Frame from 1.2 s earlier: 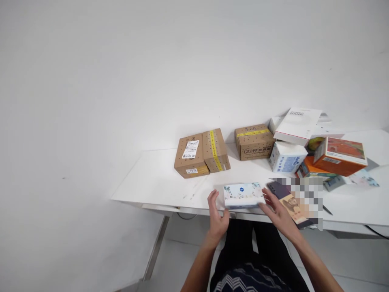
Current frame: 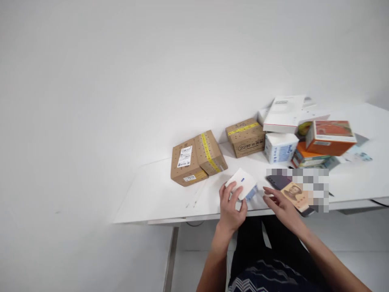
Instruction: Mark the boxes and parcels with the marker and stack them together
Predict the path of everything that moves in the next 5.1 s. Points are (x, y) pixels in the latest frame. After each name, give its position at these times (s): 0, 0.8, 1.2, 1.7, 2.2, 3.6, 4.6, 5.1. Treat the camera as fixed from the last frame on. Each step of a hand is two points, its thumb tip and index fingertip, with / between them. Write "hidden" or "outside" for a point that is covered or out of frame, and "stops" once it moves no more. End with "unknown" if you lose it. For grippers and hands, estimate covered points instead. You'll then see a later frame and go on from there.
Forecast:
small white and blue tissue pack: (243, 186) (244, 186) (237, 186) (242, 191) (238, 192) (238, 187) (239, 194) (238, 193)
black marker pen: (331, 194) (340, 182) (266, 174) (242, 168) (239, 170) hidden hidden hidden
left hand: (242, 200)/(244, 188) (243, 197)/(227, 177) (241, 200)/(241, 192) (239, 195)/(240, 189) (238, 195)/(240, 187) (231, 202)/(229, 197) (232, 202)/(222, 182) unknown
right hand: (265, 195)/(264, 190) (314, 176)/(319, 179) (242, 177)/(244, 176) (228, 177)/(231, 177) (228, 177)/(231, 179) unknown

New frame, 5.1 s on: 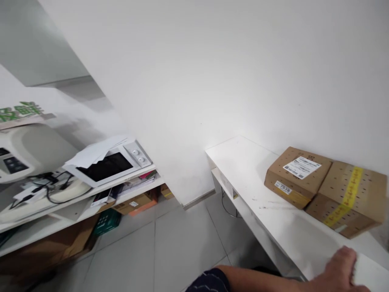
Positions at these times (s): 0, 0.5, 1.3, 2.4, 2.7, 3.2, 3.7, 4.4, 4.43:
small white and blue tissue pack: outside (386, 289) outside (372, 273) (366, 268) outside outside outside outside

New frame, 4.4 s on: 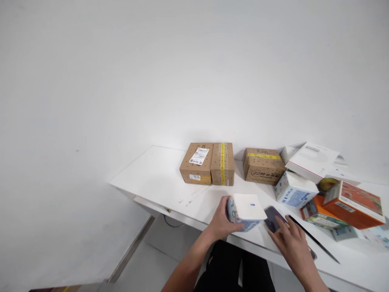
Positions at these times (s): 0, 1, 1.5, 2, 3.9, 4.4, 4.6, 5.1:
small white and blue tissue pack: (247, 211) (196, 154) (197, 151) stops
dotted cardboard box with yellow tape and handwriting: (264, 165) (264, 165) (264, 165) (264, 165) (271, 190) (237, 210) stops
left hand: (243, 227)/(234, 198) (192, 169)/(185, 153) (199, 163)/(186, 152) (252, 204)/(257, 198) (247, 212)/(253, 195) (219, 239)/(223, 231) (217, 236)/(220, 228) (208, 210)/(208, 201)
right hand: (271, 231)/(273, 219) (251, 237)/(248, 229) (252, 236)/(246, 229) (253, 226)/(249, 221) unknown

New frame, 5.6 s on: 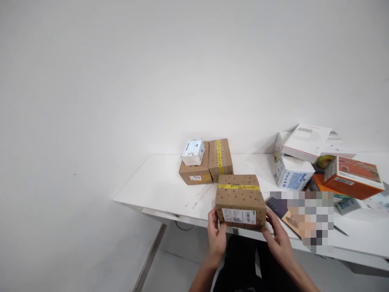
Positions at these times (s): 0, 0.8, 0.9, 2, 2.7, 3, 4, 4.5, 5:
black marker pen: (339, 230) (339, 230) (339, 230) (339, 230) (339, 230) (339, 230) (261, 173) stops
smartphone with portrait case: (294, 218) (286, 212) (286, 213) (303, 220) (286, 215) (289, 217) (277, 214) stops
left hand: (224, 220)/(219, 208) (248, 214)/(245, 198) (250, 214)/(245, 197) (256, 215)/(248, 197) (255, 213)/(249, 196) (258, 214)/(249, 196) (256, 198)/(250, 186) stops
right hand: (264, 224)/(262, 207) (282, 216)/(286, 205) (282, 216)/(286, 205) (316, 205)/(278, 196) (283, 219)/(283, 208) (293, 213)/(296, 206) (250, 173)/(252, 174) (250, 173)/(251, 179) (249, 174)/(250, 179)

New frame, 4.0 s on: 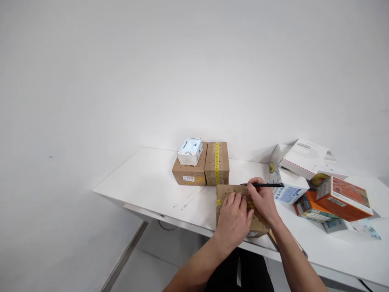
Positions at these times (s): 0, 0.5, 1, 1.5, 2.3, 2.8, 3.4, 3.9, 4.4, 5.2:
black marker pen: (263, 185) (263, 185) (260, 185) (312, 206) (313, 230) stops
smartphone with portrait case: (280, 243) (280, 243) (280, 243) (280, 243) (280, 226) (328, 267) (270, 235) (263, 239) (265, 237) (314, 247)
dotted cardboard box with yellow tape and handwriting: (242, 209) (241, 208) (241, 207) (241, 208) (243, 208) (243, 211) (228, 196) (225, 194) (226, 192) (243, 211)
left hand: (253, 209)/(248, 196) (253, 210)/(247, 197) (251, 209)/(248, 195) (252, 209)/(248, 197) (253, 209)/(250, 198) (253, 210)/(249, 199) (242, 210)/(244, 199) (237, 205)/(244, 198) (237, 204)/(243, 201) (241, 205)/(243, 201)
right hand: (250, 182)/(251, 184) (250, 183)/(249, 189) (248, 183)/(248, 188) (291, 206)/(291, 208) (271, 231)/(276, 221) (335, 250)/(302, 233) (266, 212)/(244, 206) (261, 213)/(240, 206) (262, 211)/(240, 205) (306, 234)/(304, 224)

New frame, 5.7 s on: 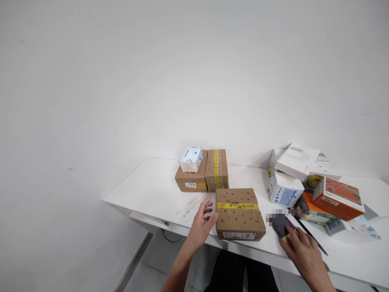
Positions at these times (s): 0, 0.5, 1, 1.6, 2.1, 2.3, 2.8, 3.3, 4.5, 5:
smartphone with portrait case: (289, 233) (296, 239) stops
dotted cardboard box with yellow tape and handwriting: (239, 214) (249, 207) (216, 154) (214, 150) stops
flat white power bank box: (297, 161) (297, 161) (297, 161) (297, 161) (296, 159) (296, 159) (247, 216) (244, 224) (238, 219) (236, 218)
left hand: (214, 213)/(211, 200) (231, 232)/(223, 205) (208, 174)/(200, 162) (221, 170)/(222, 166) (250, 201)/(256, 197) (248, 210)/(255, 207) (240, 224)/(234, 210) (237, 236)/(232, 221) (231, 240)/(225, 221) (235, 245)/(241, 236)
right hand: (285, 239)/(284, 230) (263, 240)/(266, 231) (230, 170)/(231, 162) (239, 176)/(237, 168) (300, 164)/(317, 161) (300, 164)/(315, 159) (258, 236)/(260, 224) (253, 250)/(255, 236) (252, 244)/(252, 234) (275, 239)/(273, 232)

